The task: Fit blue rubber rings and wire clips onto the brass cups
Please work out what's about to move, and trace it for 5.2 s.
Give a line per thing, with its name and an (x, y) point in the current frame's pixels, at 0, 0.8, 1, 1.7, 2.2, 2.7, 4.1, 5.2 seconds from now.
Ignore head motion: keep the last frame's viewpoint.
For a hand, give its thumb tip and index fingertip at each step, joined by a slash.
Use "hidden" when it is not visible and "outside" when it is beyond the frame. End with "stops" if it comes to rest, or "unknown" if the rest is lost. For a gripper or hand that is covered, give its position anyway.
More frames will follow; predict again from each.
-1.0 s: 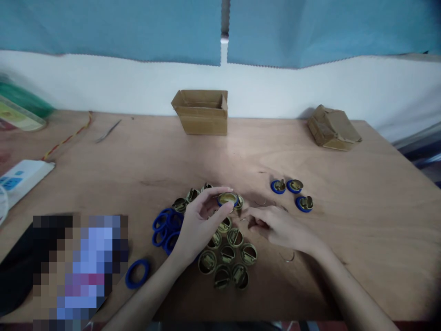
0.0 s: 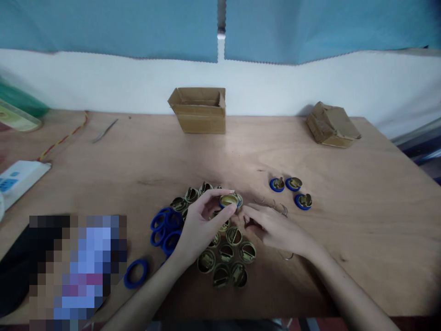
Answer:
brass cup with blue ring: (229, 200) (233, 211) (234, 213) (237, 215) (240, 217) (237, 216) hidden (246, 219)
left hand: (234, 205)/(232, 195) (244, 222)/(232, 201) (243, 223)/(233, 201) (245, 223)/(241, 202) (243, 226)/(244, 207) (235, 221)/(243, 202) (235, 225)/(244, 216) (238, 226)/(246, 208)
right hand: (256, 226)/(246, 228) (248, 212)/(255, 196) (247, 213)/(247, 214) (246, 203)/(250, 219) (244, 210)/(246, 217) (238, 221)/(244, 224) (242, 227)/(239, 234) (243, 218)/(248, 210)

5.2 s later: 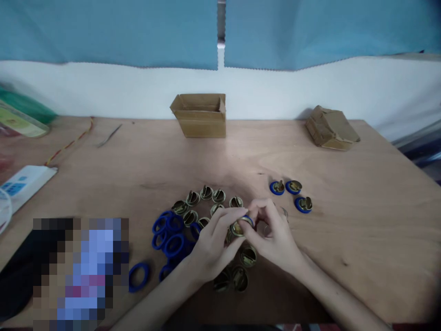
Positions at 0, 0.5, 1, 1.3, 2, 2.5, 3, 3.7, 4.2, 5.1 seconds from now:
brass cup with blue ring: (246, 222) (230, 210) (242, 207) (250, 202) (264, 188) stops
brass cup: (236, 202) (236, 202) (236, 202) (236, 202) (236, 202) (236, 202) (236, 202) (236, 205) (232, 215) (238, 219)
blue rubber ring: hidden hidden hidden hidden (119, 259) (119, 259) (122, 255) (217, 218) (232, 216) (237, 219)
left hand: (238, 229)/(246, 211) (233, 216)/(239, 202) (241, 224)/(245, 192) (241, 226)/(246, 196) (240, 220)/(245, 216) (124, 265)/(116, 245) (122, 259)/(134, 238) (222, 226)/(224, 203) (235, 225)/(232, 203) (226, 219)/(221, 201)
right hand: (243, 221)/(248, 213) (245, 205)/(239, 207) (249, 205)/(242, 209) (253, 196)/(252, 202) (267, 192)/(258, 180) (242, 204)/(236, 198) (238, 207)/(232, 199) (235, 218)/(231, 203) (238, 229)/(234, 208) (243, 220)/(233, 209)

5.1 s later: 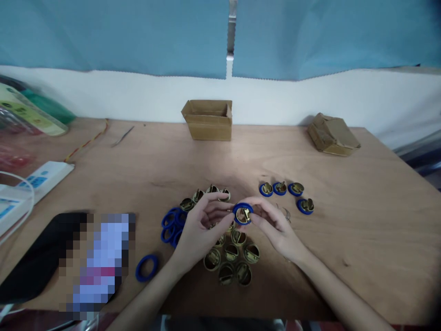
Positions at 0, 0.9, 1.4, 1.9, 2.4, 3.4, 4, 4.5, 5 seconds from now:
left hand: (233, 214)/(228, 198) (230, 212)/(225, 201) (232, 212)/(229, 203) (232, 212)/(229, 205) (233, 213)/(230, 207) (234, 213)/(238, 205) (240, 222)/(244, 219) (236, 219)/(240, 209) (238, 223)/(240, 206)
right hand: (249, 215)/(239, 205) (248, 217)/(238, 208) (247, 219)/(239, 210) (249, 217)/(238, 209) (254, 215)/(242, 216) (248, 217)/(237, 204) (251, 215)/(240, 204) (249, 214)/(237, 204) (245, 218)/(235, 209)

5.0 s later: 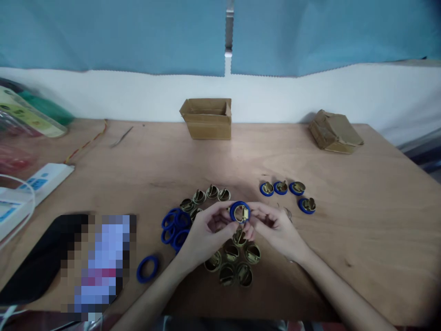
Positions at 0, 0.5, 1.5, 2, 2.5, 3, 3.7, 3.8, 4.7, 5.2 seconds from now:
brass cup: (240, 213) (242, 216) (238, 210) (231, 209) (234, 215) (234, 215) (236, 219) (236, 218) (235, 217) (233, 215)
blue rubber ring: (240, 211) (242, 212) (238, 212) (231, 211) (234, 218) (234, 217) (236, 221) (236, 220) stops
left hand: (238, 224)/(240, 207) (234, 216)/(242, 210) (232, 215)/(238, 205) (234, 216)/(229, 203) (236, 223)/(233, 207) (235, 223)/(233, 208) (237, 226)/(236, 211) (236, 227)/(236, 212) (235, 225)/(235, 211) (233, 224)/(233, 209)
right hand: (245, 219)/(234, 210) (248, 217)/(242, 218) (246, 217)/(241, 211) (282, 196)/(281, 198) (258, 203)/(269, 203) (259, 201)/(271, 205) (260, 203)/(267, 199) (260, 204)/(267, 199) (255, 205)/(250, 207) (246, 213)/(249, 206)

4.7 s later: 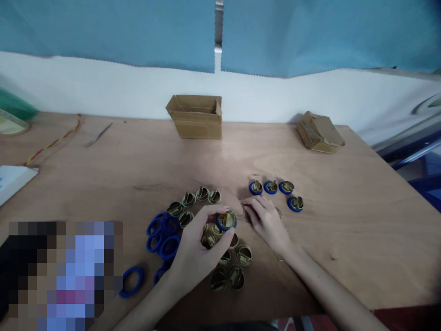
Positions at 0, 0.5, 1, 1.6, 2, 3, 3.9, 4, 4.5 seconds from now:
brass cup: (226, 220) (224, 218) (226, 220) (232, 222) (230, 220) (234, 227) (231, 226) stops
blue rubber ring: (226, 222) (224, 221) (226, 222) (230, 223) (229, 221) (233, 228) (228, 226) stops
thin wire clip: hidden hidden (238, 211) (246, 215) (247, 218) (240, 227) hidden hidden hidden
left hand: (227, 228)/(226, 214) (224, 227)/(224, 212) (226, 229)/(226, 214) (232, 230)/(230, 214) (230, 229)/(226, 209) (235, 236)/(237, 217) (225, 227)/(237, 218) (225, 227)/(237, 218) (227, 229)/(235, 223)
right hand: (246, 206)/(242, 207) (237, 214)/(241, 207) (241, 212)/(236, 212) (247, 214)/(250, 208) (251, 217)/(251, 223) (241, 228)/(244, 233) (242, 226)/(228, 226) (243, 226)/(230, 227) (239, 231)/(231, 233)

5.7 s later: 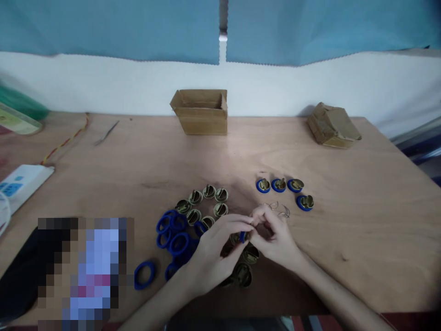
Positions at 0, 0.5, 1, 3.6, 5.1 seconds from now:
brass cup: (245, 236) (239, 226) (249, 216) (250, 191) (250, 191)
blue rubber ring: (243, 236) (243, 225) (248, 218) (250, 192) (250, 192)
left hand: (244, 239)/(253, 232) (236, 232)/(240, 217) (238, 229)/(244, 211) (231, 226)/(237, 224) (217, 207)/(217, 196)
right hand: (251, 227)/(253, 228) (253, 232)/(253, 227) (256, 216)/(259, 226) (261, 299)/(249, 309) (264, 207)/(260, 210)

